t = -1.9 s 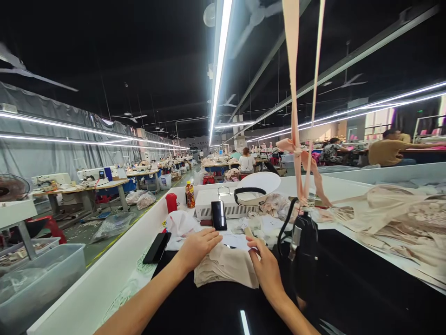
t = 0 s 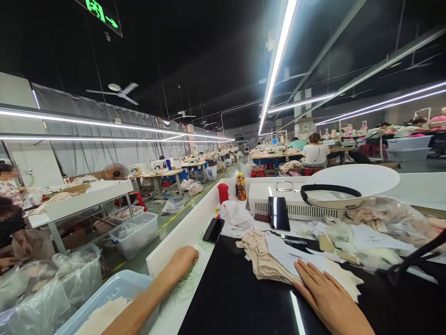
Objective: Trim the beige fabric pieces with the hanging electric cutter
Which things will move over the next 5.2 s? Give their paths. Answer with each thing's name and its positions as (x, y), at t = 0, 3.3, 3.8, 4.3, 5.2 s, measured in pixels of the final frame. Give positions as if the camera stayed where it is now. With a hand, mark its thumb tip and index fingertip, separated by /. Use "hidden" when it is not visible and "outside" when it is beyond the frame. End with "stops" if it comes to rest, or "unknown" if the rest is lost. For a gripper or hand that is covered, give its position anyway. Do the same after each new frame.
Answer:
stack of beige fabric pieces: (293, 263) (277, 259) (292, 261) (289, 261) (272, 260)
white paper slip: (300, 260) (312, 262) (323, 268) (322, 265) (306, 272)
left hand: (202, 263)/(199, 257) (318, 277)/(319, 260) (320, 286)/(316, 268) (322, 291)/(314, 265) (321, 290)/(312, 277)
right hand: (295, 285)/(292, 266) (298, 282)/(286, 259) (308, 290)/(294, 273) unknown

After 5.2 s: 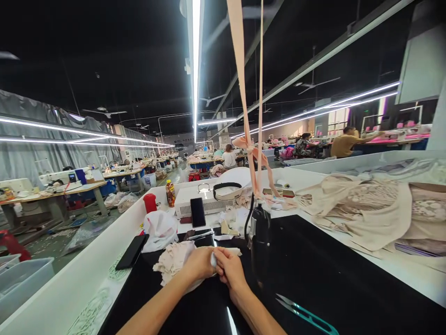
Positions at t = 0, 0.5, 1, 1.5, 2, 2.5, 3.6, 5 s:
stack of beige fabric pieces: (192, 261) (197, 254) (190, 261) (186, 271) (186, 273) (194, 285) (202, 285) (195, 279)
white paper slip: (215, 259) (210, 259) (199, 257) (182, 247) (188, 246) (210, 260) (203, 275) (213, 251)
pale green rubber band: hidden (212, 273) (207, 273) (196, 276) hidden hidden hidden hidden
right hand: (212, 247)/(210, 252) (222, 242)/(218, 244) (211, 243)/(208, 247) (193, 265)/(200, 272) (189, 291)/(190, 258) (197, 270)/(195, 262) (204, 266)/(206, 251) (198, 262)/(200, 257)

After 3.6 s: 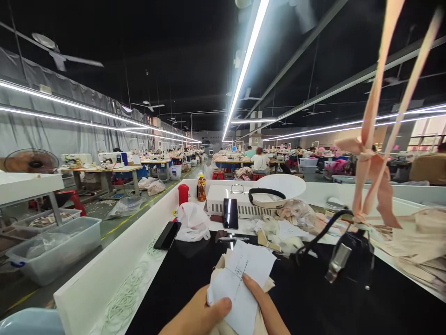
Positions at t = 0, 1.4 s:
stack of beige fabric pieces: (240, 293) (231, 282)
white paper slip: (242, 282) (254, 259)
left hand: (231, 299)/(243, 295) (202, 261)/(212, 268)

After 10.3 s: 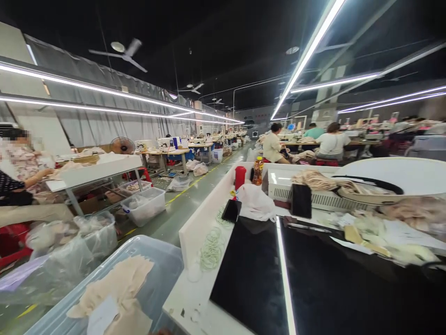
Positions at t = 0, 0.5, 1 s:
translucent plastic bin lid: (118, 288) (118, 288) outside
tied beige fabric bundle with label: (115, 296) (115, 296) (107, 288)

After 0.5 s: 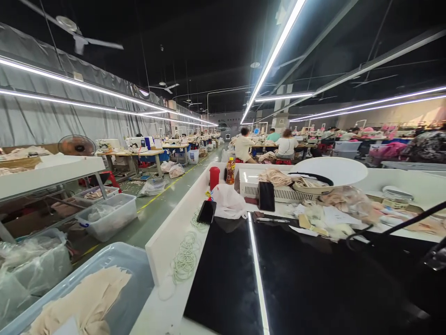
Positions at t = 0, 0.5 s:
translucent plastic bin lid: (91, 293) outside
tied beige fabric bundle with label: (82, 305) outside

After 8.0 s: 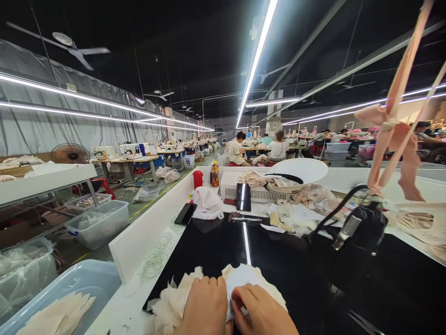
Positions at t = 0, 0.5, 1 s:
left hand: (223, 321)/(221, 299) (224, 320)/(222, 303) (220, 309)/(222, 301)

